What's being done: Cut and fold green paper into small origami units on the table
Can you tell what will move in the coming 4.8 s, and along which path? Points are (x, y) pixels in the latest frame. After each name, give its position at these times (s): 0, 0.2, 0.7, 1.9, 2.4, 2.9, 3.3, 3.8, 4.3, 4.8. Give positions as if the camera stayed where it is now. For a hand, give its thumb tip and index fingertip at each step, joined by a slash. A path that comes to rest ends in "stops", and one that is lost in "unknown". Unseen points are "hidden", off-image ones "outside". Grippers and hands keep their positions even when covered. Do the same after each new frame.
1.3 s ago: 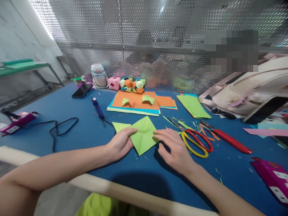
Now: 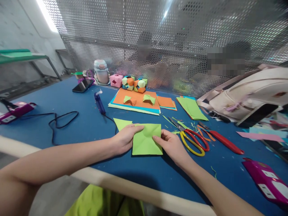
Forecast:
creased green paper square: (147, 139) (147, 141) (147, 139) (136, 154) (136, 160) (138, 159) (162, 153) (202, 121) (197, 123) (192, 125)
creased green paper square: (122, 124) (122, 124) (122, 124) (122, 124) (122, 124) (122, 124) (122, 124) (122, 124) (125, 131) (123, 129)
left hand: (146, 128)/(150, 129) (148, 129)/(151, 130) (145, 127)/(150, 129) (146, 127)/(145, 141) (147, 130)/(149, 147) (148, 132)/(161, 148) (157, 138)/(170, 153) (155, 151)/(158, 155) (132, 130)/(130, 122) (128, 131)/(127, 129)
right hand: (152, 136)/(152, 136) (154, 134)/(153, 132) (153, 136)/(155, 137) (135, 166)/(134, 146) (135, 170)/(137, 155) (134, 181)/(126, 165) (154, 159)/(162, 162) (199, 119)/(200, 121) unknown

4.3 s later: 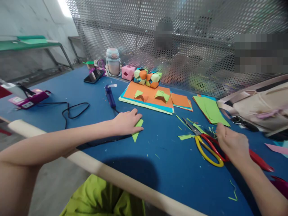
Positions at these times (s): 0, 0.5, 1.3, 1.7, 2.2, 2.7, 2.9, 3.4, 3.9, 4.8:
creased green paper square: (226, 132) (218, 133) stops
creased green paper square: (136, 128) (133, 126) (156, 132) (154, 135) (154, 135) (157, 137) (158, 139) (156, 140) (152, 144) (149, 143)
left hand: (143, 128)/(140, 119) (138, 128)/(137, 126) (146, 122)/(145, 125) (150, 130)/(154, 128) (149, 128)/(152, 126) (148, 123)/(147, 124) (145, 125)/(145, 128) (141, 127)/(141, 131) stops

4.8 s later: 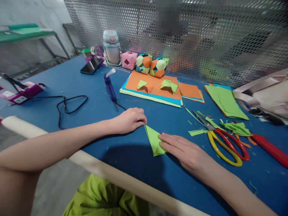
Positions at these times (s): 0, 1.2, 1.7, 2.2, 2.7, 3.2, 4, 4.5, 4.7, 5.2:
creased green paper square: (155, 141) (155, 141) (156, 144) (156, 144) (156, 143) (156, 143) (162, 145) (159, 144) (159, 144) (162, 144)
left hand: (145, 122)/(145, 127) (144, 120)/(146, 124) (154, 138)/(152, 138) (155, 146)/(152, 139) (155, 149)/(152, 139) (157, 150)/(151, 139) (154, 151)/(154, 136) (155, 152)/(154, 144) (152, 153)/(148, 139) (157, 157)/(151, 130)
right hand: (174, 150)/(158, 145) (172, 152)/(159, 147) (169, 152)/(159, 147) (169, 153)/(159, 147) (169, 152)/(159, 148) (170, 153)/(160, 147) (193, 150)/(184, 151) (167, 144)/(161, 146) (180, 150)/(174, 155) (183, 150)/(175, 139)

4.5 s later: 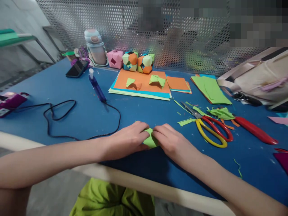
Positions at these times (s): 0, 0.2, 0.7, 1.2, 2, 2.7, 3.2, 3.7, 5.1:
creased green paper square: (151, 139) (151, 138) (152, 138) (153, 131) (152, 129) (151, 136) (153, 137) stops
left hand: (147, 146)/(146, 139) (145, 148)/(141, 135) (149, 150)/(141, 127) (145, 124)/(146, 126) (142, 123)/(145, 123) (134, 122)/(137, 127) (142, 131)/(146, 134) (146, 136)/(152, 135) (148, 130)/(152, 130)
right hand: (158, 137)/(153, 140) (170, 141)/(165, 147) (171, 141)/(164, 132) (160, 126)/(161, 116) (161, 127)/(159, 122) (167, 132)/(160, 135) (164, 134)/(159, 136) (164, 133)/(155, 130) (161, 140)/(156, 128)

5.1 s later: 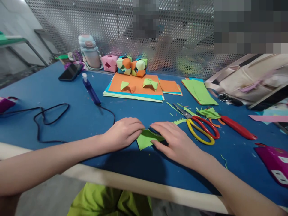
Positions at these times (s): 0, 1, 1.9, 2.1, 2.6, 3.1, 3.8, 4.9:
creased green paper square: (147, 139) (145, 132) (146, 128) (145, 129) (146, 131) (146, 132) (145, 133) (143, 129)
left hand: (141, 131)/(146, 131) (144, 121)/(147, 123) (144, 127)/(147, 122) (144, 125)/(145, 121) (144, 128)/(148, 122) (145, 135)/(150, 126) (144, 132)/(148, 126) (135, 116)/(134, 116)
right hand: (154, 140)/(150, 129) (152, 126)/(153, 125) (154, 123)/(153, 121) (152, 124)/(152, 122) (154, 123)/(153, 125) (153, 124)/(153, 128) (151, 126)/(151, 129) (156, 123)/(151, 123)

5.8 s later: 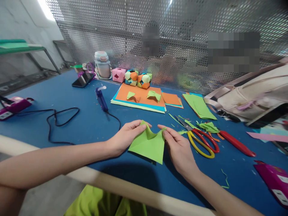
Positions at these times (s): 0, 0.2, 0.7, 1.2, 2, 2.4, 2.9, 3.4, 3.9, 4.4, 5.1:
left hand: (150, 126)/(150, 128) (151, 127)/(152, 131) (152, 132)/(150, 137) (154, 136)/(154, 136) (148, 126)/(146, 127) (150, 143)/(152, 133) (148, 144)/(152, 135) (147, 145)/(151, 135) (148, 145)/(154, 140) (148, 141)/(154, 135) (146, 124)/(142, 124)
right hand: (163, 131)/(158, 127) (161, 131)/(158, 129) (160, 132)/(159, 134) (157, 135)/(156, 136) (155, 137)/(158, 133) (156, 137)/(158, 133) (155, 138)/(157, 133) (154, 138)/(156, 134) (154, 138)/(156, 134) (159, 132)/(162, 135) (160, 131)/(163, 134)

